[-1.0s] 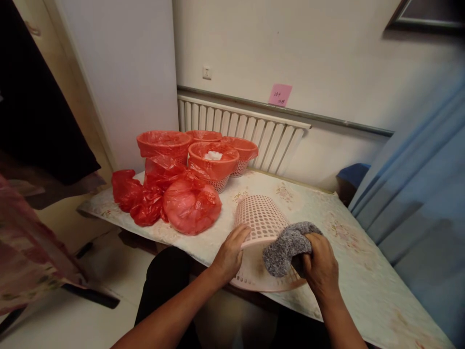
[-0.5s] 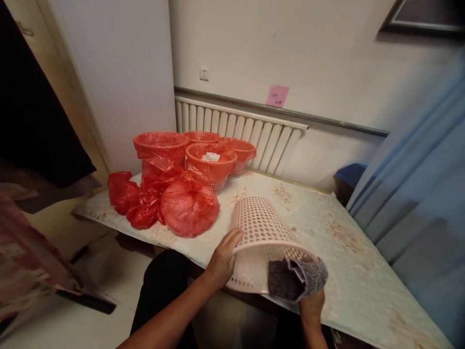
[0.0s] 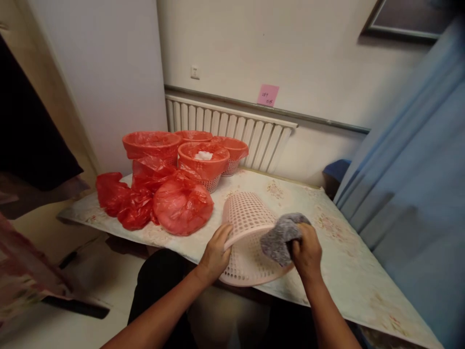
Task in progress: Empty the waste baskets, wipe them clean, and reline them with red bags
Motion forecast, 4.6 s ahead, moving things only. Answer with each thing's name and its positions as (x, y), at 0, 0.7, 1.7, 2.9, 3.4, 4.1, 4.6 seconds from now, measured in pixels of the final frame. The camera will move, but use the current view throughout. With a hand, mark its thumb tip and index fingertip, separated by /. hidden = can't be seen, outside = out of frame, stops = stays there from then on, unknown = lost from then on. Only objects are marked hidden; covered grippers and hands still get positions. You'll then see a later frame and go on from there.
pink perforated waste basket: (251, 238) (248, 234) stops
gray cleaning cloth: (283, 238) (280, 243) (268, 233) (284, 243) (281, 245) (275, 280) (344, 260)
left hand: (225, 244)/(233, 225) (223, 245)/(236, 226) (229, 234)/(242, 219) (219, 237)/(224, 220) (223, 243)/(234, 224) (212, 242)/(219, 225) (214, 240)/(220, 225)
right hand: (297, 237)/(292, 227) (296, 242)/(292, 233) (285, 230)/(278, 218) (296, 243)/(292, 236) (297, 244)/(293, 235) (284, 269)/(281, 262) (365, 257)/(358, 248)

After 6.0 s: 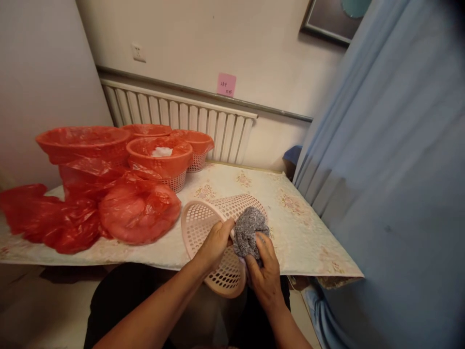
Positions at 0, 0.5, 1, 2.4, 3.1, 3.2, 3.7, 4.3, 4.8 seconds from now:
pink perforated waste basket: (224, 233) (230, 220) (230, 218) (230, 222) (230, 220) (230, 218) (232, 219) (233, 223) (231, 222)
gray cleaning cloth: (250, 231) (257, 220) (234, 210) (232, 206) (269, 216) (270, 220) (231, 210) (233, 213) (270, 223)
left hand: (237, 218)/(246, 229) (227, 220)/(231, 222) (229, 241)/(232, 228) (222, 261)/(229, 245) (226, 255)/(237, 231) (225, 255)/(237, 231) (221, 261)/(235, 239) (231, 253)/(239, 238) (227, 261)/(242, 241)
right hand: (250, 253)/(250, 235) (257, 229)/(255, 220) (238, 226)/(234, 210) (238, 217)/(232, 203) (273, 219)/(272, 212) (274, 224)/(274, 217) (233, 227)/(228, 211) (238, 228)/(231, 213) (271, 230)/(271, 221)

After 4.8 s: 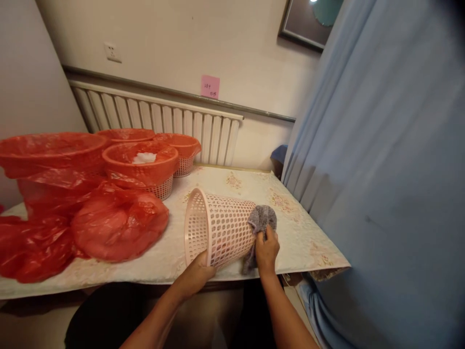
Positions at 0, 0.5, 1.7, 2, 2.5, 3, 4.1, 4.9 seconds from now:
gray cleaning cloth: (261, 225) (220, 214) (223, 225) (219, 215) (249, 217) (221, 231) (260, 224) (218, 221)
left hand: (219, 271)/(234, 247) (211, 282)/(229, 259) (217, 268)/(230, 248) (215, 279)/(229, 260) (222, 266)/(232, 240) (219, 269)/(230, 252) (220, 267)/(231, 248) (215, 287)/(229, 272)
right hand: (263, 233)/(262, 223) (224, 229)/(216, 213) (223, 244)/(218, 228) (222, 227)/(215, 214) (252, 216)/(248, 210) (224, 252)/(217, 235) (265, 224)/(263, 218) (221, 227)/(214, 213)

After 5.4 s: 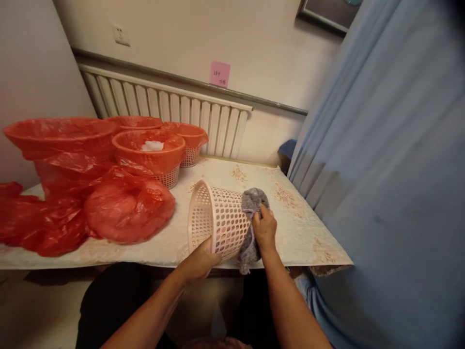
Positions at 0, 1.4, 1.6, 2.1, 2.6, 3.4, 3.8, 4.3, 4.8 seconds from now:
gray cleaning cloth: (252, 214) (247, 214) (265, 218) (230, 212) (230, 209) (230, 212) (230, 208) (263, 214) (230, 214)
left hand: (229, 261)/(239, 233) (229, 259)/(238, 236) (221, 264)/(236, 241) (218, 273)/(235, 257) (228, 257)/(237, 233) (217, 269)/(234, 254) (223, 261)/(231, 242) (221, 261)/(238, 236) (214, 270)/(232, 257)
right hand: (258, 213)/(255, 204) (251, 214)/(248, 202) (270, 220)/(269, 213) (230, 227)/(223, 209) (233, 225)/(227, 206) (230, 231)/(223, 212) (230, 226)/(224, 206) (267, 215)/(266, 208) (228, 233)/(222, 215)

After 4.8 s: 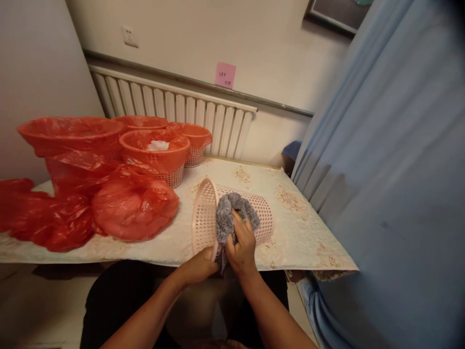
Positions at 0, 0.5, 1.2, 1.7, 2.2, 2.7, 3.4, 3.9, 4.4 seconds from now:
gray cleaning cloth: (234, 214) (234, 211) (255, 228) (230, 210) (248, 215) (239, 226) (233, 212) (263, 221) (231, 210)
left hand: (218, 270)/(236, 258) (228, 256)/(237, 238) (221, 266)/(241, 247) (218, 276)/(236, 264) (229, 263)/(241, 237) (219, 267)/(237, 254) (226, 258)/(238, 237) (226, 262)/(242, 239) (222, 273)/(236, 262)
right hand: (232, 234)/(227, 215) (234, 227)/(229, 209) (252, 243)/(253, 230) (232, 218)/(225, 200) (253, 215)/(249, 202) (239, 246)/(236, 227) (236, 227)/(229, 207) (264, 231)/(264, 219) (234, 224)/(228, 204)

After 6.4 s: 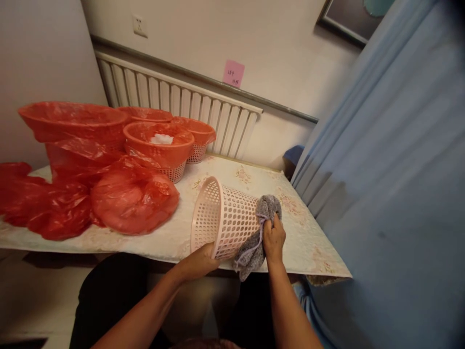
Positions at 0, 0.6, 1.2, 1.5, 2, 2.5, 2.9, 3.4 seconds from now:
gray cleaning cloth: (262, 223) (235, 209) (242, 214) (263, 221) (233, 209) (234, 207) (263, 224) (236, 212)
left hand: (225, 266)/(241, 247) (216, 274)/(234, 263) (241, 248)/(246, 227) (238, 251)/(245, 231) (221, 261)/(235, 248) (232, 248)/(238, 233) (232, 254)/(242, 232) (221, 263)/(235, 252)
right hand: (270, 221)/(267, 211) (236, 215)/(229, 197) (248, 216)/(243, 201) (270, 221)/(267, 210) (233, 221)/(229, 200) (234, 218)/(229, 197) (271, 217)/(268, 210) (236, 228)/(231, 205)

